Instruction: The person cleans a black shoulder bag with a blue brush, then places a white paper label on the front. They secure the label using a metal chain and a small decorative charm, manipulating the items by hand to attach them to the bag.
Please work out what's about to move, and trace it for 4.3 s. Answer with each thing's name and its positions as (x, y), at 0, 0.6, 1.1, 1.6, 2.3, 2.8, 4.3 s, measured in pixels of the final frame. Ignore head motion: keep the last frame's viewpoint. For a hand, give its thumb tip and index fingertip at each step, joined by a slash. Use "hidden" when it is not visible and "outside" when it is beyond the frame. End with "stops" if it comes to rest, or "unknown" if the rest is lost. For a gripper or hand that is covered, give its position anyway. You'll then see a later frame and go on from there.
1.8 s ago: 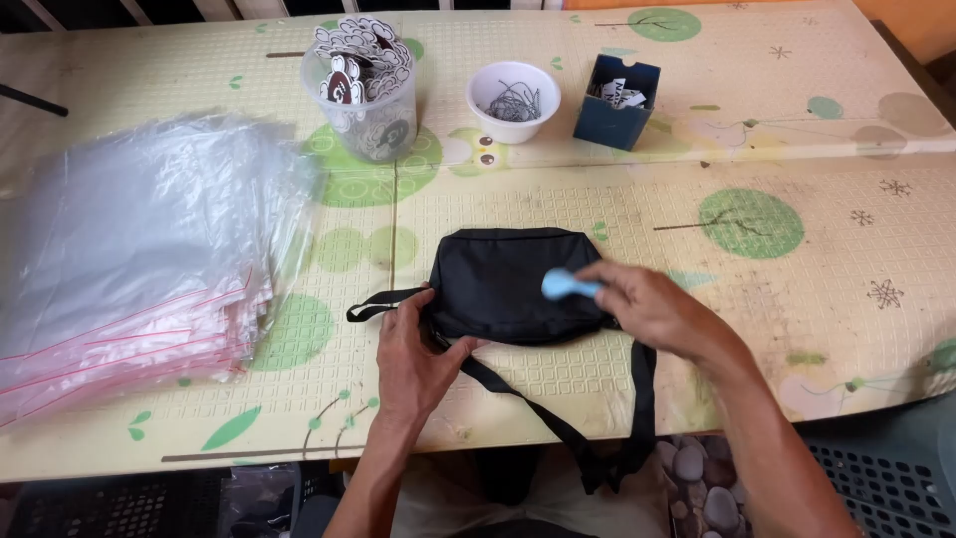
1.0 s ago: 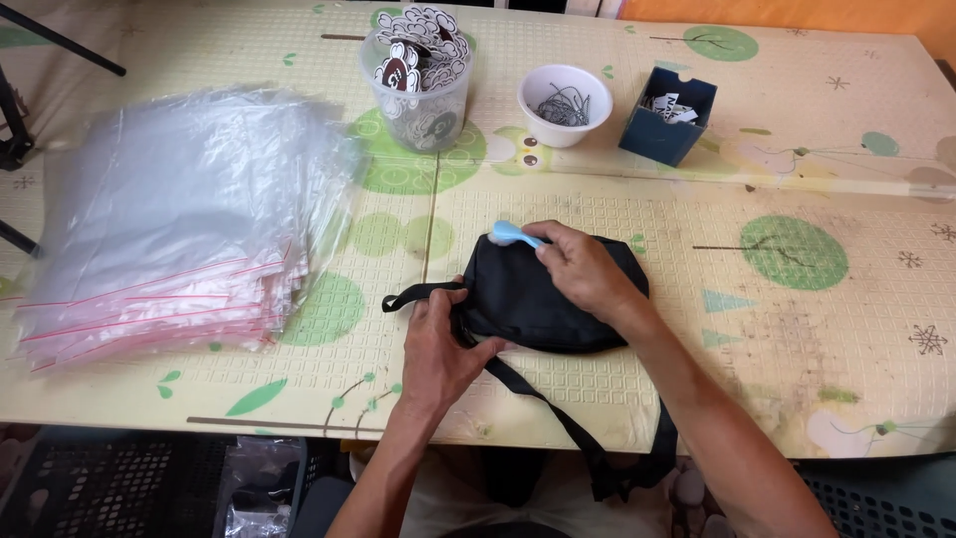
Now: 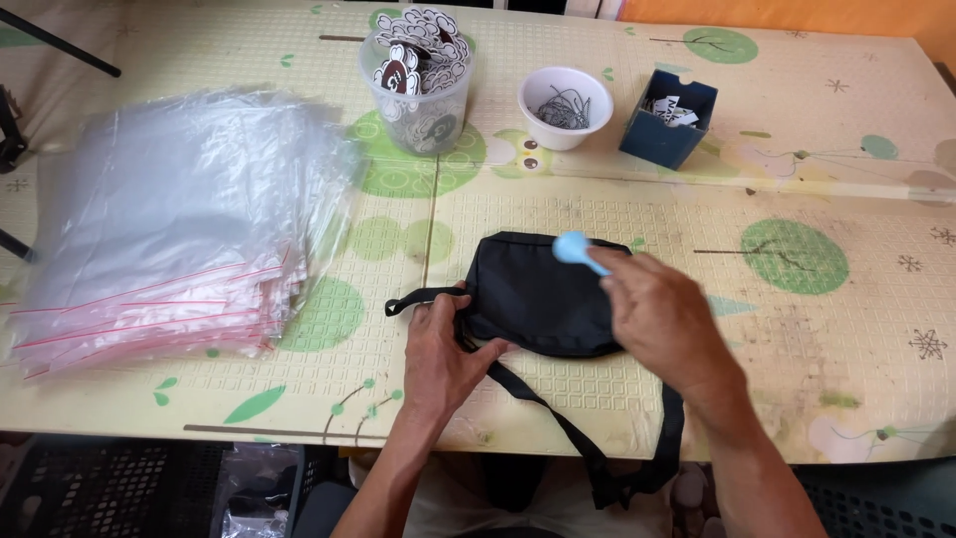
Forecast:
small blue brush: (581, 253) (525, 254) (588, 254) (517, 312) (590, 323) (642, 277) (539, 215)
left hand: (509, 347)/(468, 307) (507, 342)/(467, 308) (506, 344)/(466, 307) (505, 346)/(464, 308) (503, 342)/(465, 307) (503, 345)/(458, 303) (515, 298)/(508, 272)
right hand: (607, 288)/(583, 261) (556, 287)/(529, 255) (621, 281)/(594, 248) (550, 312)/(517, 305) (634, 320)/(596, 311) (675, 298)/(650, 275) (572, 246)/(544, 223)

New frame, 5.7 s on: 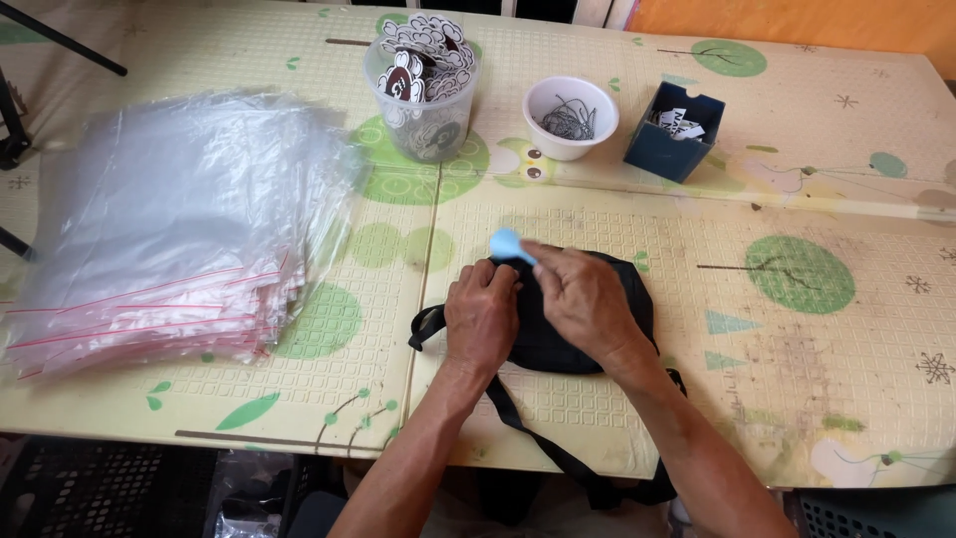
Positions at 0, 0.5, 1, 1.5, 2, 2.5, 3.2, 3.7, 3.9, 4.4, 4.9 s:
black shoulder bag: (553, 314) (570, 308) (562, 308) (564, 308) (564, 307) (563, 313) (583, 311) (584, 309) (588, 302) (584, 304) (588, 290)
small blue brush: (512, 247) (660, 235) (695, 283) (634, 239) (678, 283) (685, 315) (534, 392) (535, 402) (622, 386) (656, 377) (601, 338)
left hand: (517, 286)/(511, 287) (511, 272)/(502, 272) (628, 263)/(623, 253) (611, 270)/(597, 255) (609, 273)/(591, 265) (620, 271)/(618, 258) (629, 269)/(620, 256) (624, 263)/(625, 261) (582, 362)/(574, 335) (562, 324)/(544, 330) (565, 280)/(551, 291)
right hand: (534, 266)/(515, 247) (678, 272)/(673, 236) (711, 316)/(704, 287) (649, 254)/(637, 227) (701, 316)/(689, 277) (705, 356)/(699, 314) (567, 423)/(540, 381) (572, 432)/(545, 393) (648, 438)/(637, 384) (669, 428)/(670, 382) (606, 387)/(613, 340)

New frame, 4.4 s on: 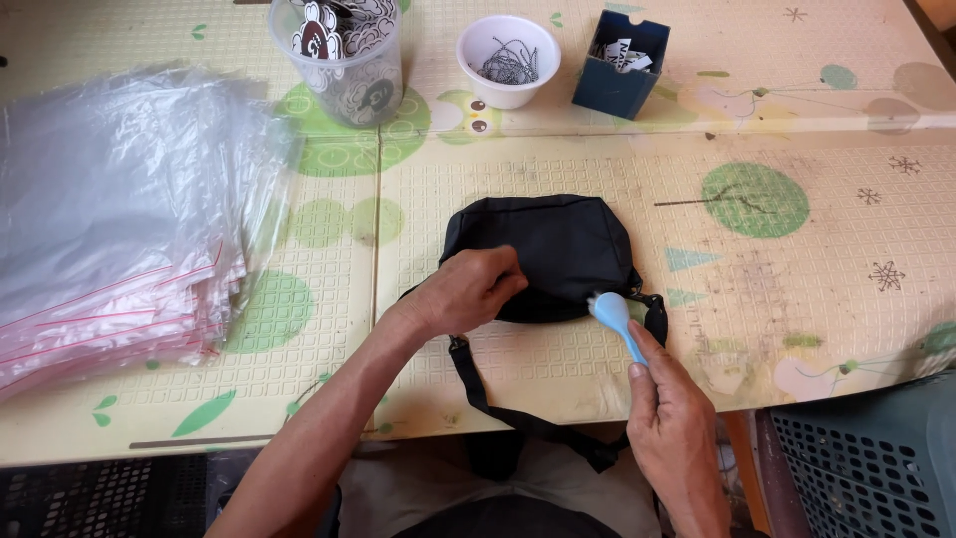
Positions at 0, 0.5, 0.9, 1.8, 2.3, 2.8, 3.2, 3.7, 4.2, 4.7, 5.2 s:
black shoulder bag: (539, 257) (541, 242) (544, 237) (541, 240) (539, 242) (543, 243) (538, 240) (543, 243) (532, 247) stops
small blue brush: (618, 321) (562, 290) (608, 270) (480, 332) (476, 286) (709, 264) (605, 347) (720, 277) (509, 297) (467, 282) (465, 291)
left hand: (520, 280)/(503, 289) (518, 235)/(506, 248) (522, 246)/(513, 250) (512, 233)/(511, 254) (414, 177)/(488, 213) (553, 237)/(526, 238) (575, 258)/(561, 266) (502, 289)/(478, 275) (446, 326)/(437, 313) (429, 313)/(446, 306) (448, 334)/(423, 292)
right hand: (634, 370)/(633, 325) (571, 338)/(575, 290) (615, 318)/(609, 275) (511, 363)/(486, 327) (501, 325)/(491, 287) (718, 306)/(727, 272) (646, 369)/(611, 342) (733, 322)/(737, 290) (530, 340)/(527, 297) (495, 322)/(484, 286) (500, 324)/(480, 292)

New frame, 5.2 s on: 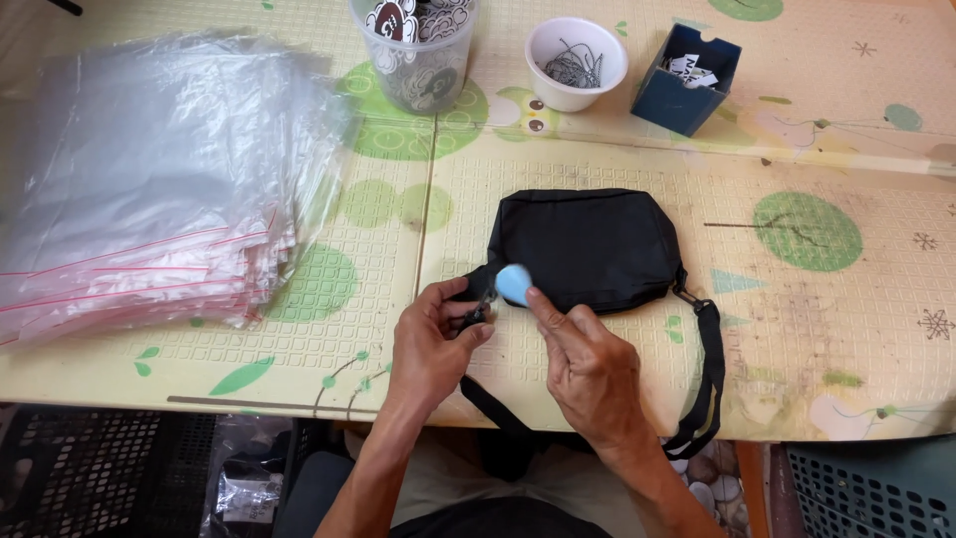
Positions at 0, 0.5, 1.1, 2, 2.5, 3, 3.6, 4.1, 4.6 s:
small blue brush: (517, 287) (507, 284) (494, 307) (591, 331) (701, 324) (748, 303) (718, 266) (673, 300) (695, 283)
left hand: (492, 327)/(469, 283) (494, 323)/(458, 300) (488, 325)/(483, 338) (464, 307)/(464, 313) (685, 318)/(669, 313) (674, 298)/(670, 296) (650, 297)/(635, 285) (639, 301)/(631, 280) (633, 286)/(628, 279)
right hand: (547, 323)/(534, 289) (537, 320)/(523, 282) (528, 332)/(502, 312) (624, 374)/(606, 326) (696, 358)/(693, 364) (771, 344)/(755, 319) (737, 299)/(733, 269) (695, 331)/(686, 301) (716, 319)/(711, 290)

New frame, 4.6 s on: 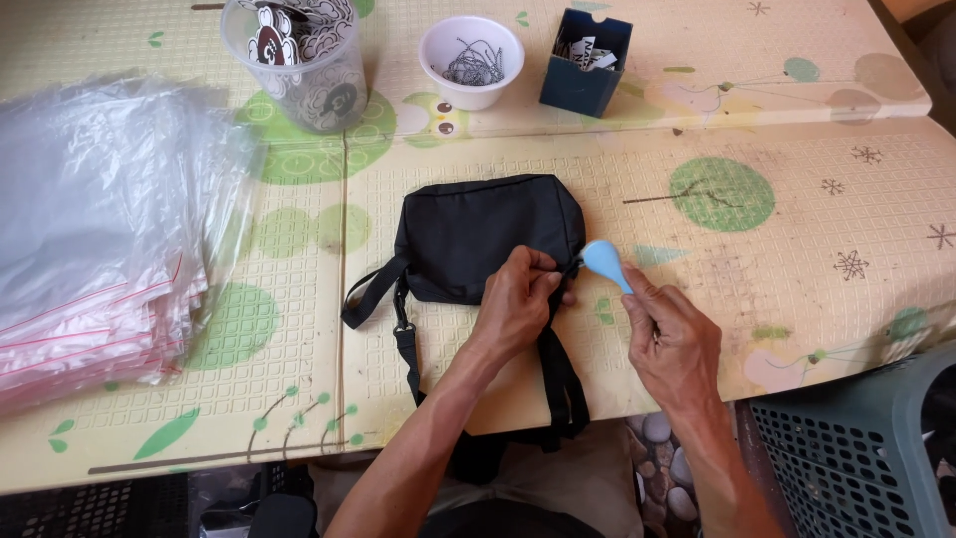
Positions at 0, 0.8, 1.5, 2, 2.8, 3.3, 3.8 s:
black shoulder bag: (488, 238) (491, 241) (490, 245) (566, 220) (504, 237) (496, 235) (493, 236)
small blue brush: (606, 265) (610, 279) (651, 267) (679, 284) (634, 210) (437, 187) (457, 223)
left hand: (555, 275)/(551, 269) (591, 305)/(585, 297) (643, 301)/(590, 268) (654, 257)/(652, 223) (421, 268)/(419, 252) (438, 285)/(406, 248) (434, 283)/(409, 242)
right hand: (631, 296)/(621, 269) (633, 307)/(619, 280) (666, 296)/(651, 293) (668, 293)/(655, 324) (627, 234)/(657, 246) (463, 195)/(443, 181) (482, 232)/(466, 230)

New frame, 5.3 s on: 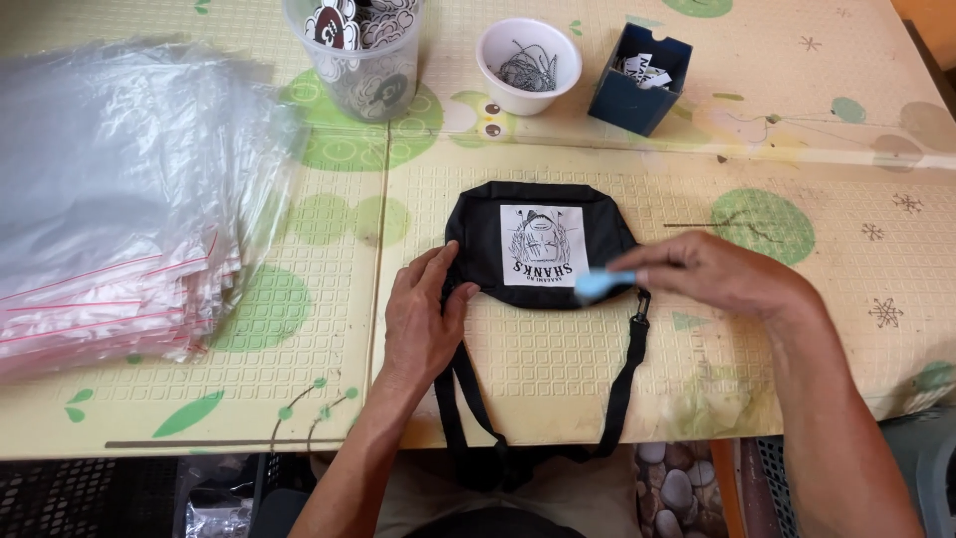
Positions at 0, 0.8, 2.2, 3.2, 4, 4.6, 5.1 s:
small blue brush: (603, 282) (551, 309) (511, 253) (619, 289) (614, 328) (456, 328) (490, 277)
left hand: (474, 283)/(455, 240) (473, 283)/(454, 240) (470, 283)/(460, 235) (470, 289)/(471, 256) (522, 253)/(499, 267) (514, 227)/(510, 244) (522, 232)/(521, 246)
right hand: (651, 245)/(622, 233) (579, 298)/(546, 293) (529, 292)/(499, 276) (636, 341)/(628, 294) (621, 374)/(626, 337) (493, 341)/(468, 323) (506, 314)/(491, 277)

